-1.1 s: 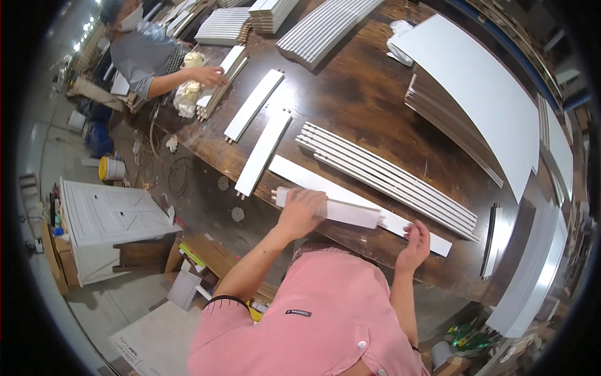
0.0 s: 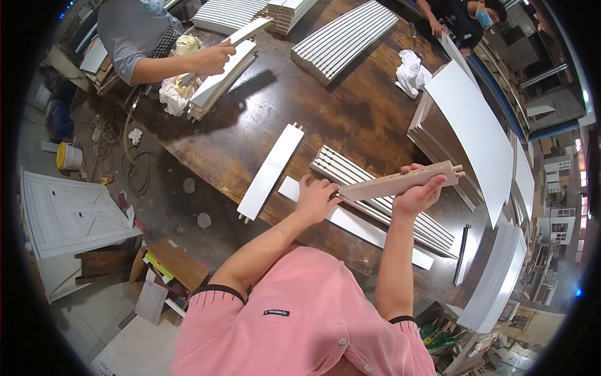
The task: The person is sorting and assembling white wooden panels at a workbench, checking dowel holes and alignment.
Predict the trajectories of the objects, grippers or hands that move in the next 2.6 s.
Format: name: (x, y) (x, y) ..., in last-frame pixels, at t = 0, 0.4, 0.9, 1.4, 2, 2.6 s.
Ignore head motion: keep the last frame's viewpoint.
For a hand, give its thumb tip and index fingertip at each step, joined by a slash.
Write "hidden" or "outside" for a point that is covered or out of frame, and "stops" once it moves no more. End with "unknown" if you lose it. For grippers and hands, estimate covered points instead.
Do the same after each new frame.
short white rail with dowels: (399, 183) (396, 193) (378, 200) (382, 207) (338, 199) (324, 178)
long white grooved stile: (380, 214) (380, 214) (380, 214) (380, 214) (395, 225) (392, 223)
left hand: (339, 197)/(337, 189) (339, 199)/(337, 190) (337, 201)/(341, 186) (361, 211)/(364, 197) (338, 201)/(338, 192) (330, 192)/(330, 183)
right hand: (448, 179)/(429, 164) (429, 195)/(413, 176) (392, 212)/(387, 186) (382, 205)/(368, 190) (442, 163)/(462, 146) (492, 173)/(498, 158)

